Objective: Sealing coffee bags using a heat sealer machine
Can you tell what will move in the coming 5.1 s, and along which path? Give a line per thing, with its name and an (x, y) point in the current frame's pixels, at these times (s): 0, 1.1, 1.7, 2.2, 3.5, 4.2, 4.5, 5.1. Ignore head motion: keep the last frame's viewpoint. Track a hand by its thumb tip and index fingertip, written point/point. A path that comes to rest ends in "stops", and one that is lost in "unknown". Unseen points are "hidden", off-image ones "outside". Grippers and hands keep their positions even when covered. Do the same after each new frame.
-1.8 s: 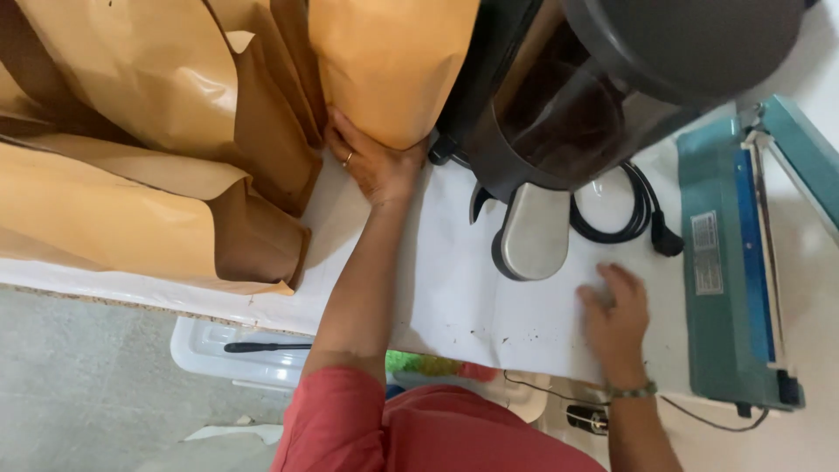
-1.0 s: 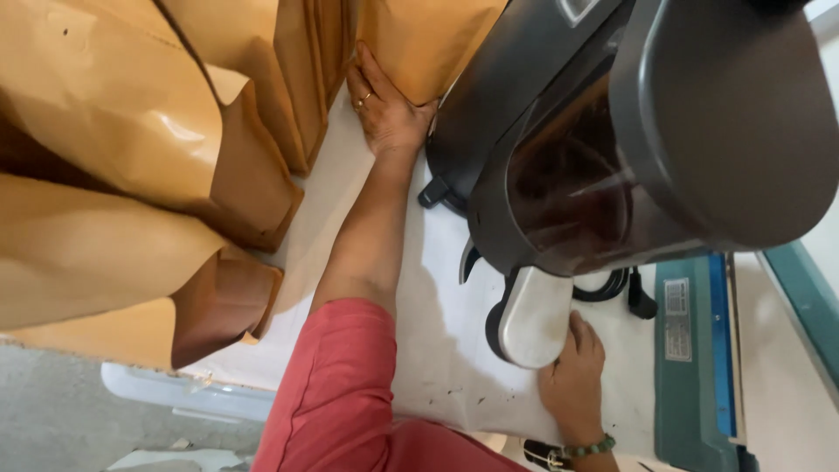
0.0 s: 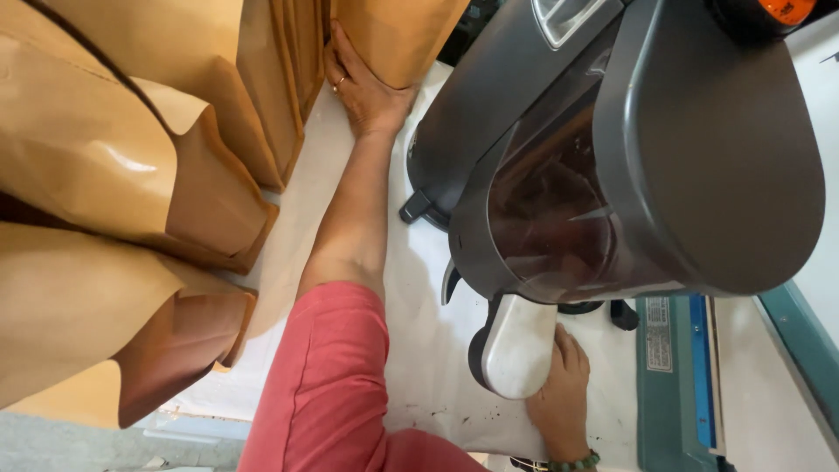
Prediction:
kraft paper coffee bag: (397, 33) (406, 121) stops
left hand: (419, 75)/(332, 27) (389, 345)/(363, 310) outside unknown
right hand: (527, 360)/(550, 325) (516, 358)/(536, 329) (503, 393)/(509, 366) outside outside outside outside outside

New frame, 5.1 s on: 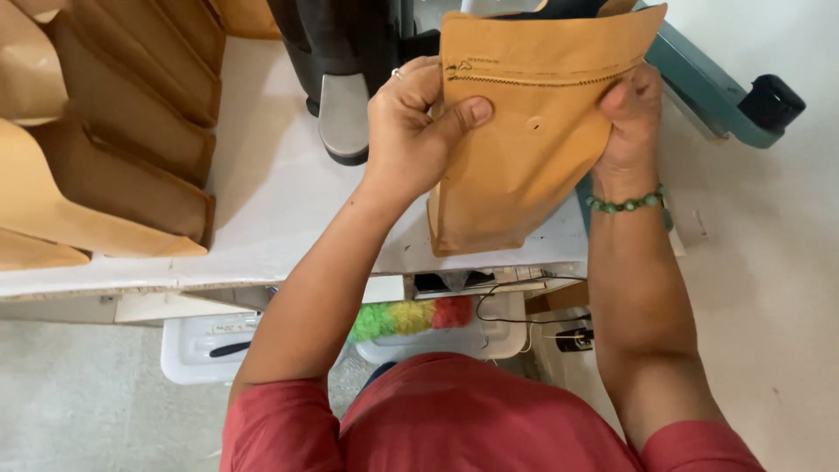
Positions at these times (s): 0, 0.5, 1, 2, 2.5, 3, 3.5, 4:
kraft paper coffee bag: (524, 138) (533, 131) (518, 126) (507, 106) (508, 121) (509, 140) (523, 97) (525, 102)
left hand: (486, 105)/(465, 110) (486, 103)/(463, 99) (470, 81)/(451, 86) (472, 109)/(460, 102) (476, 129)/(466, 107) (495, 151)/(462, 153) (486, 123)/(485, 85) (516, 99)/(449, 19)
right hand: (612, 97)/(584, 54) (637, 74)/(637, 103) (602, 109)/(599, 83) (546, 93)/(558, 103) (543, 99)/(560, 88) (554, 82)/(592, 47) (518, 125)/(533, 73) (546, 97)/(563, 50)

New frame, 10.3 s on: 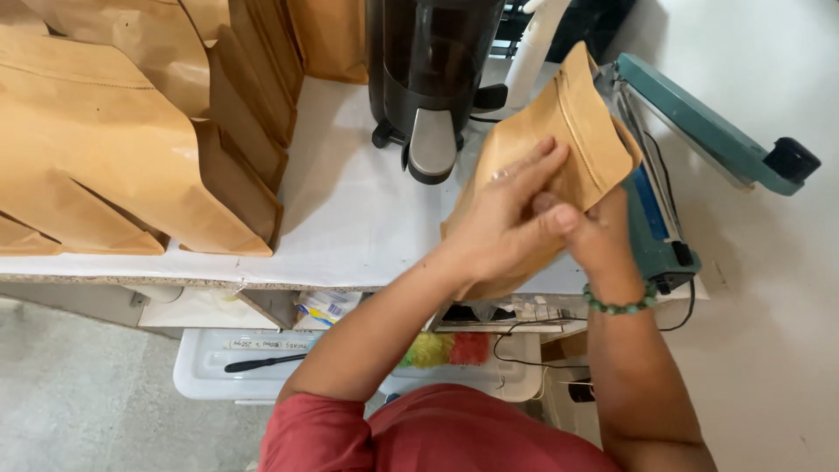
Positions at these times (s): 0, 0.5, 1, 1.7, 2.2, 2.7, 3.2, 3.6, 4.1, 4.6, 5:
kraft paper coffee bag: (544, 164) (550, 203) (547, 202) (639, 201) (566, 214) (558, 201) (556, 196) (554, 196) (555, 201) stops
teal heat sealer lever arm: (701, 125) (701, 125) (701, 125) (701, 125) (701, 125) (701, 125) (701, 125) (701, 125) (688, 134) (675, 155) (672, 156)
left hand: (570, 213)/(564, 146) (570, 156)/(562, 132) (516, 136)/(522, 126) (642, 119)/(626, 135) (642, 151)/(627, 164) (616, 155)/(609, 166) (608, 153)/(605, 165) (608, 151)/(606, 163) (615, 156)/(611, 163) (609, 156)/(608, 165) (607, 155)/(609, 164)
right hand: (534, 186)/(563, 115) (581, 156)/(603, 133) (589, 165)/(593, 155) (687, 233)/(670, 244) (625, 252)/(621, 245) (624, 228)/(616, 224) (632, 220)/(615, 233) (689, 228)/(682, 230) (726, 153)/(757, 188) (694, 178)/(722, 212) (689, 186)/(710, 219)

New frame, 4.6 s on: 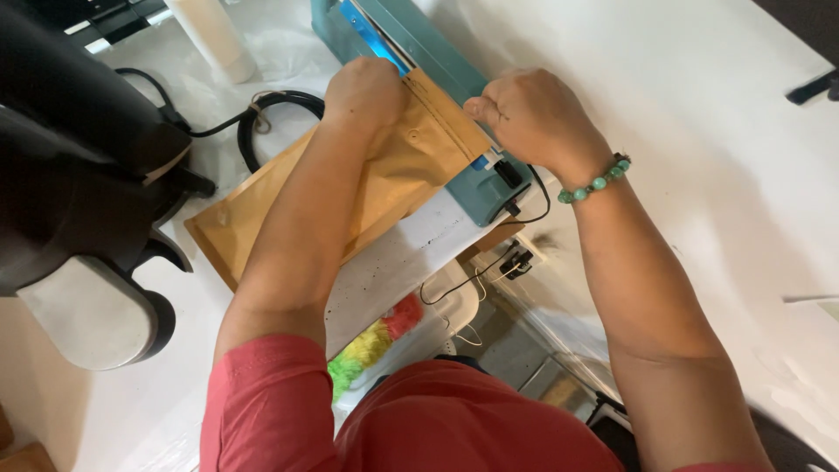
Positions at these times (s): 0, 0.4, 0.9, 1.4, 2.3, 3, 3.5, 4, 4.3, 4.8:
teal heat sealer lever arm: (439, 63) (438, 64) (436, 62) (430, 73) (424, 73) stops
right hand: (467, 100)/(515, 127) (468, 109)/(509, 137) (473, 96)/(516, 123) (467, 126)/(503, 149) (467, 125)/(506, 147) (470, 121)/(508, 144) (471, 121)/(510, 144) (469, 118)/(503, 144) (471, 116)/(502, 144) (472, 112)/(503, 142)

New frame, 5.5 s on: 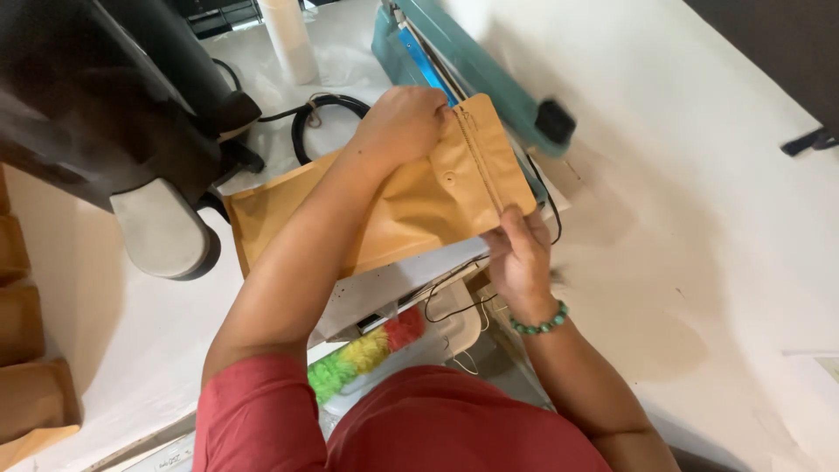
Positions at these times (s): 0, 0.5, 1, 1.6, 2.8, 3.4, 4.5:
kraft paper coffee bag: (393, 199) (360, 197) (236, 269) (332, 224) (416, 206) (399, 175) (393, 179)
teal heat sealer lever arm: (478, 68) (478, 68) (478, 68) (478, 68) (478, 68) (478, 68) (503, 44)
left hand: (434, 110)/(420, 127) (357, 75)/(332, 98) (107, 195)/(98, 159) (253, 186)/(217, 132) (465, 117)/(460, 129) (426, 100)/(433, 106) (420, 105)/(428, 117)
right hand: (515, 213)/(516, 183) (474, 92)/(467, 87) (243, 277)/(255, 168) (360, 225)/(349, 185) (487, 210)/(479, 199) (461, 171)/(464, 181) (552, 50)/(573, 49)

